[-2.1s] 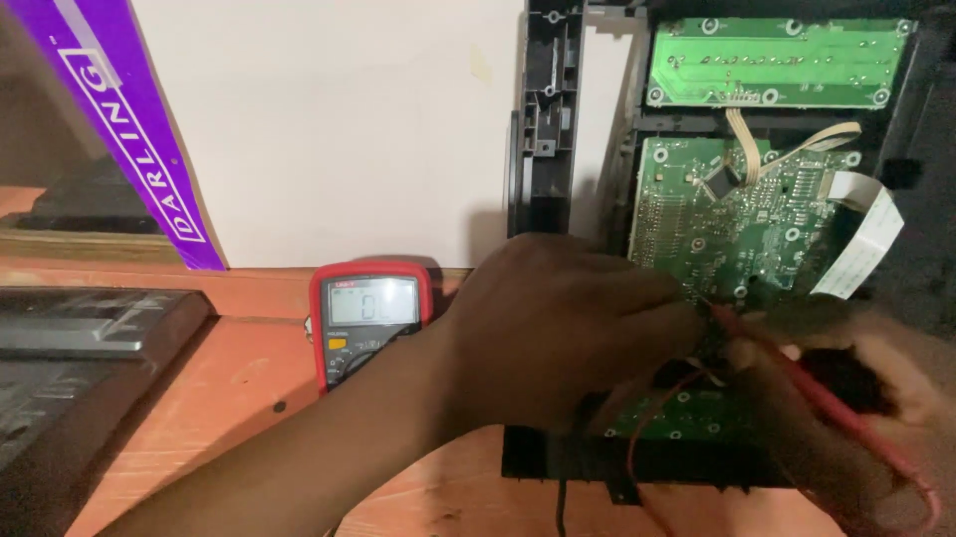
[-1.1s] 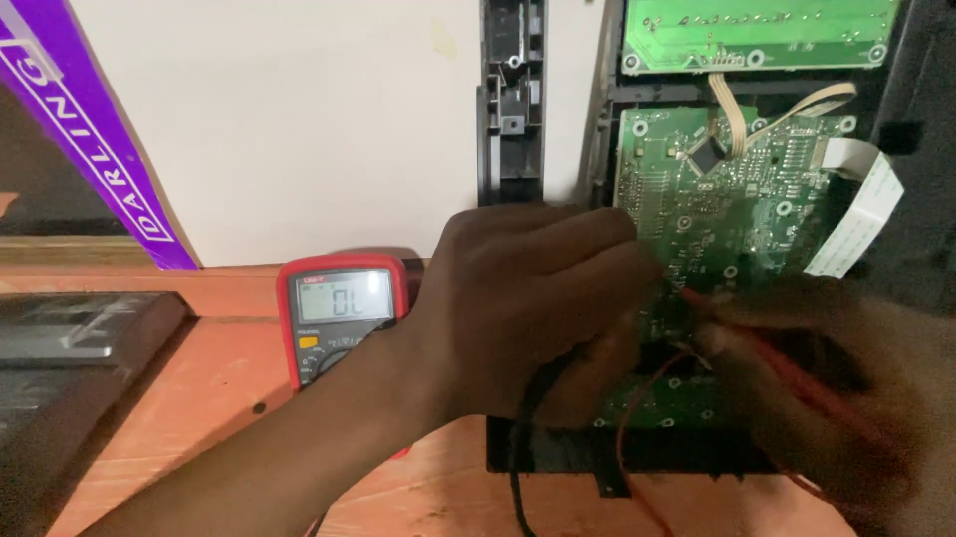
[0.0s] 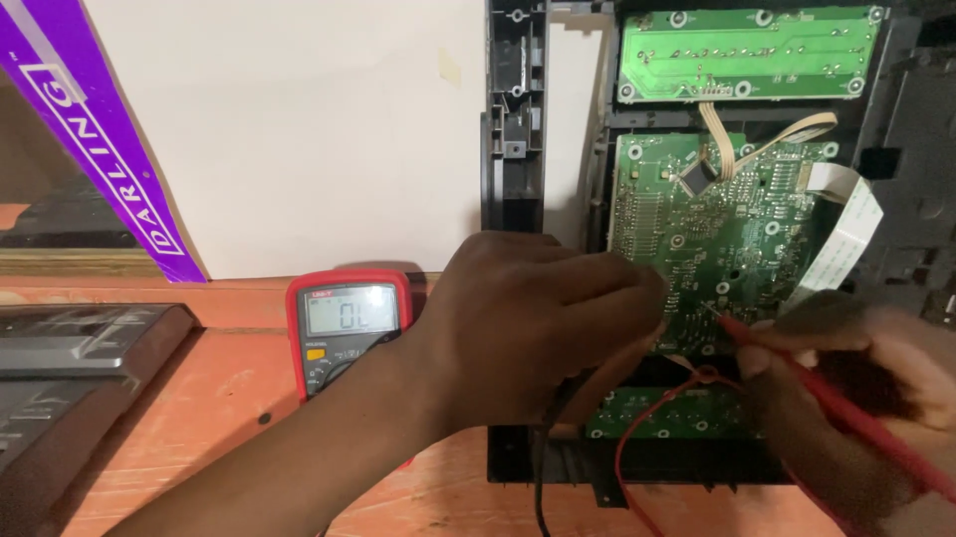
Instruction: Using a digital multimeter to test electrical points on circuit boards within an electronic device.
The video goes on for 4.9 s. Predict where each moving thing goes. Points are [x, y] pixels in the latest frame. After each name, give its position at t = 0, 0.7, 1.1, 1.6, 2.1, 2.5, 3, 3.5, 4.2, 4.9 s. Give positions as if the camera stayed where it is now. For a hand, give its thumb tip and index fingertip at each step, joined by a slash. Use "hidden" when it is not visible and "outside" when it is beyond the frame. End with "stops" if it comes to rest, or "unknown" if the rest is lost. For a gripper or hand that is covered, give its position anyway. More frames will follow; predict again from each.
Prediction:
red multimeter probe: [814, 385] [868, 328] [863, 352] [844, 363] [750, 467] [786, 420] [788, 418] [789, 420] [778, 426] [790, 423]
left hand: [558, 373]/[578, 378] [692, 408]/[692, 410] [677, 393]/[663, 409] [657, 391]/[659, 397] [656, 390]/[677, 390] [650, 389]/[659, 392] [640, 382]/[664, 392] [635, 379]/[661, 390] [670, 384]/[673, 388] [667, 370]/[677, 392]
right hand: [750, 361]/[752, 347] [806, 319]/[789, 332] [756, 311]/[765, 319] [740, 324]/[746, 323] [708, 423]/[709, 392] [740, 395]/[734, 340] [760, 413]/[743, 352] [752, 409]/[737, 344] [737, 413]/[740, 355] [747, 410]/[744, 351]

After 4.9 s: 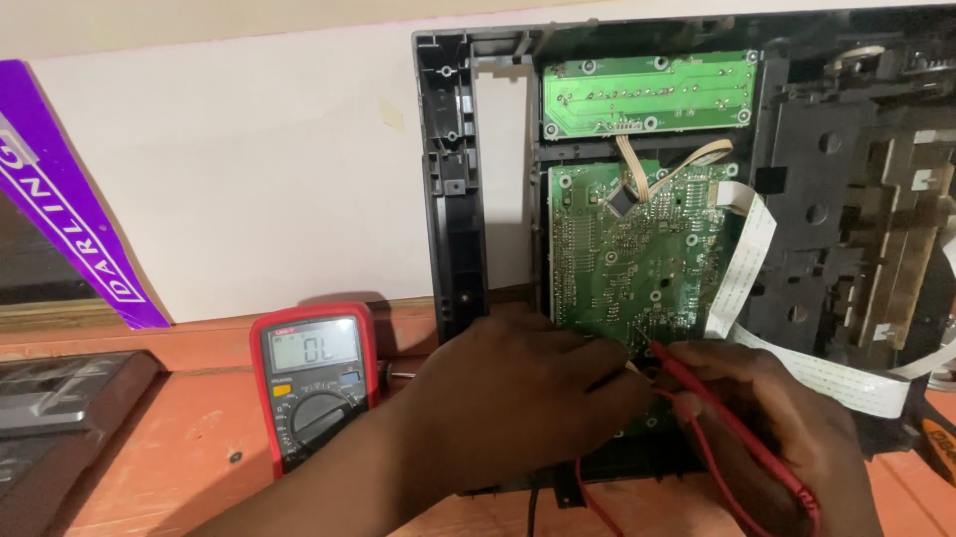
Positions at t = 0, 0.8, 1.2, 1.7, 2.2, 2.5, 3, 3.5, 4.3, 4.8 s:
red multimeter probe: [717, 409] [718, 407] [716, 410] [716, 414] [716, 413] [720, 411] [723, 428] stops
left hand: [603, 371]/[611, 390] [604, 375]/[602, 396] [596, 383]/[595, 400] [601, 387]/[598, 402] [628, 393]/[613, 402] [597, 390]/[609, 392] [613, 383]/[612, 384] [613, 385]/[620, 380] [605, 381]/[615, 381] [601, 384]/[612, 388]
right hand: [680, 400]/[677, 347] [686, 397]/[678, 349] [678, 402]/[666, 355] [677, 406]/[669, 358] [680, 406]/[675, 362] [680, 400]/[682, 354] [673, 413]/[678, 373] [665, 414]/[671, 372] [663, 415]/[666, 382] [666, 421]/[664, 378]

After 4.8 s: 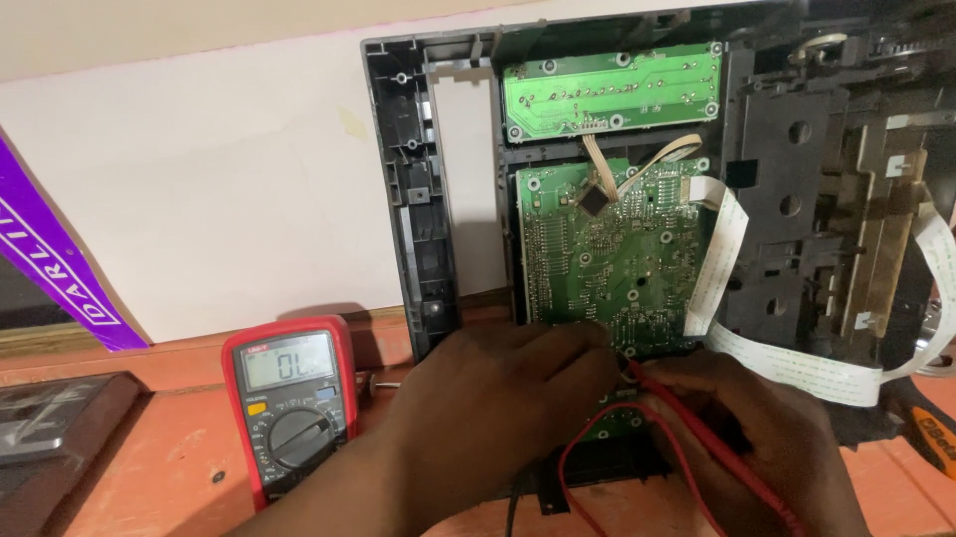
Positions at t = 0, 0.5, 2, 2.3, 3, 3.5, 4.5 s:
left hand: [573, 385]/[582, 389] [566, 395]/[589, 389] [580, 413]/[594, 397] [590, 413]/[595, 388] [595, 395]/[588, 392] [575, 404]/[582, 395] [569, 407]/[582, 399]
right hand: [644, 419]/[641, 375] [640, 417]/[640, 379] [662, 408]/[665, 384] [660, 408]/[663, 381] [661, 409]/[655, 383] [658, 413]/[656, 390] [663, 406]/[667, 390]

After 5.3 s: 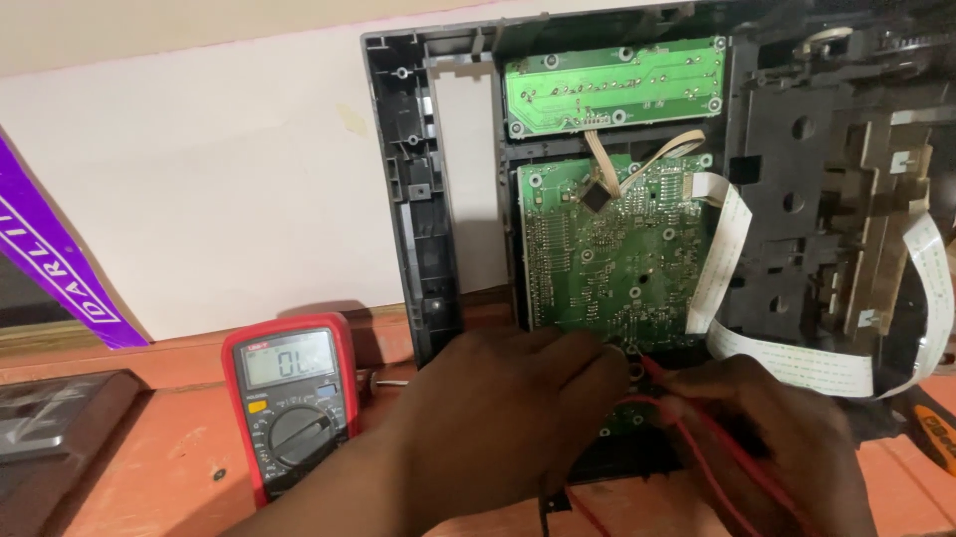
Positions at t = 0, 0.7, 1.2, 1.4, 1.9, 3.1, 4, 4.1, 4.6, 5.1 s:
left hand: [559, 426]/[580, 407] [564, 413]/[584, 399] [570, 433]/[590, 396] [574, 463]/[594, 400] [561, 444]/[589, 405] [572, 425]/[588, 398] [593, 389]/[590, 392] [579, 401]/[590, 392] [579, 392]/[600, 378] [580, 387]/[596, 386]
right hand: [662, 413]/[664, 390] [667, 426]/[658, 398] [662, 423]/[663, 399] [663, 406]/[675, 382] [671, 396]/[662, 360] [678, 415]/[667, 363] [670, 403]/[666, 373] [667, 396]/[665, 367] stops

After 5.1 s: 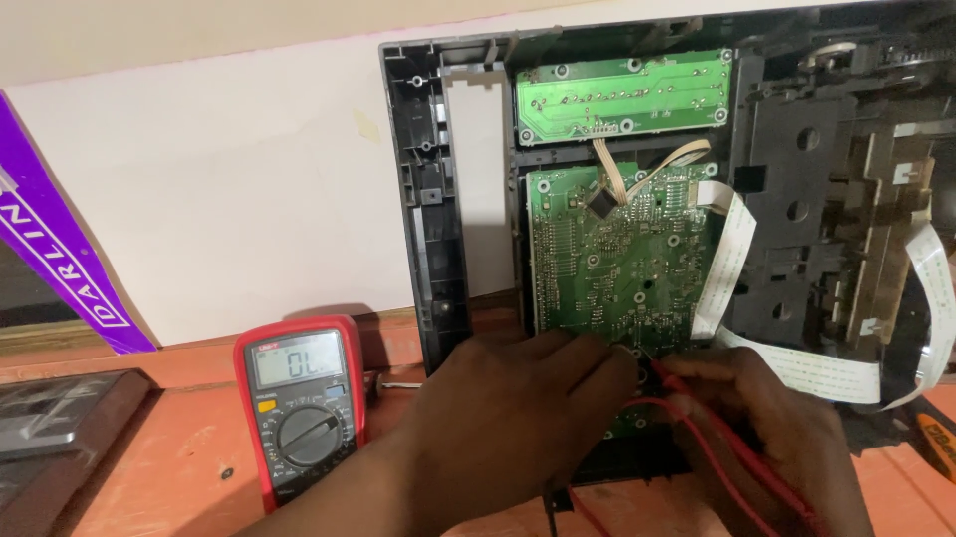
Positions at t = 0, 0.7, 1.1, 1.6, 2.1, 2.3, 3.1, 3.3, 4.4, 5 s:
red multimeter probe: [719, 430] [716, 433] [722, 432] [721, 430] [723, 425] [723, 425] [722, 426] [775, 422] [768, 415] [773, 392]
left hand: [578, 392]/[595, 391] [577, 404]/[604, 384] [575, 405]/[599, 390] [584, 451]/[604, 405] [613, 395]/[614, 391] [613, 390]/[614, 386] [601, 386]/[615, 373] [635, 397]/[613, 387] [615, 410]/[632, 402] [602, 435]/[632, 398]
right hand: [670, 396]/[664, 370] [660, 423]/[658, 367] [685, 415]/[669, 370] [679, 421]/[668, 370] [682, 402]/[667, 363] [677, 402]/[670, 369] [677, 400]/[670, 365] [721, 389]/[743, 362] [718, 402]/[707, 383] [720, 372]/[730, 321]

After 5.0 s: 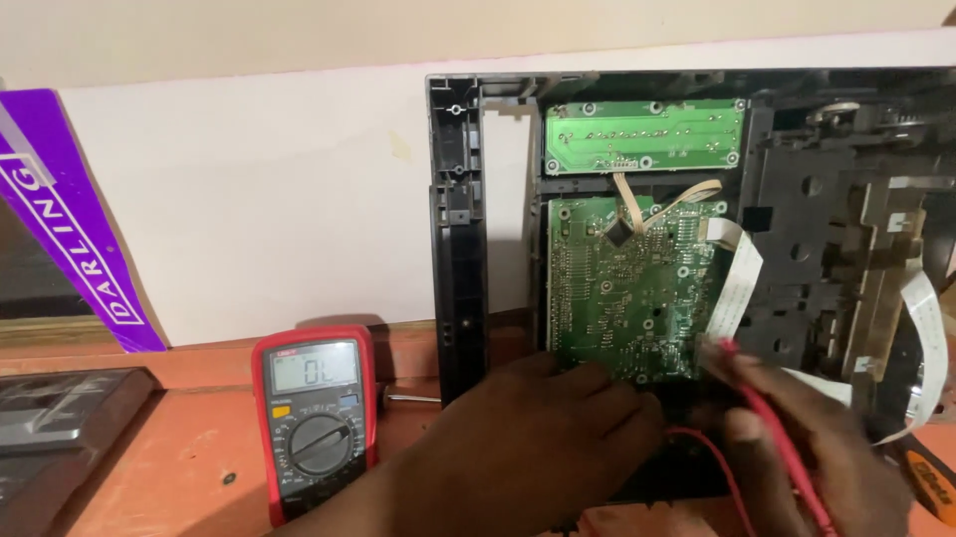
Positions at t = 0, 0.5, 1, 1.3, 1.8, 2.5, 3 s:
red multimeter probe: [771, 424] [726, 441] [801, 410] [799, 402] [768, 373] [838, 281] [817, 279]
left hand: [607, 458]/[638, 423] [627, 443]/[642, 396] [663, 435]/[646, 386] [672, 373]/[697, 326] [632, 322]/[684, 253] [637, 314]/[663, 299] [640, 316]/[672, 287]
right hand: [721, 401]/[730, 353] [695, 438]/[653, 397] [753, 412]/[753, 347] [758, 405]/[748, 340] [729, 406]/[780, 323] [773, 264]/[774, 234] [768, 253]/[774, 230]

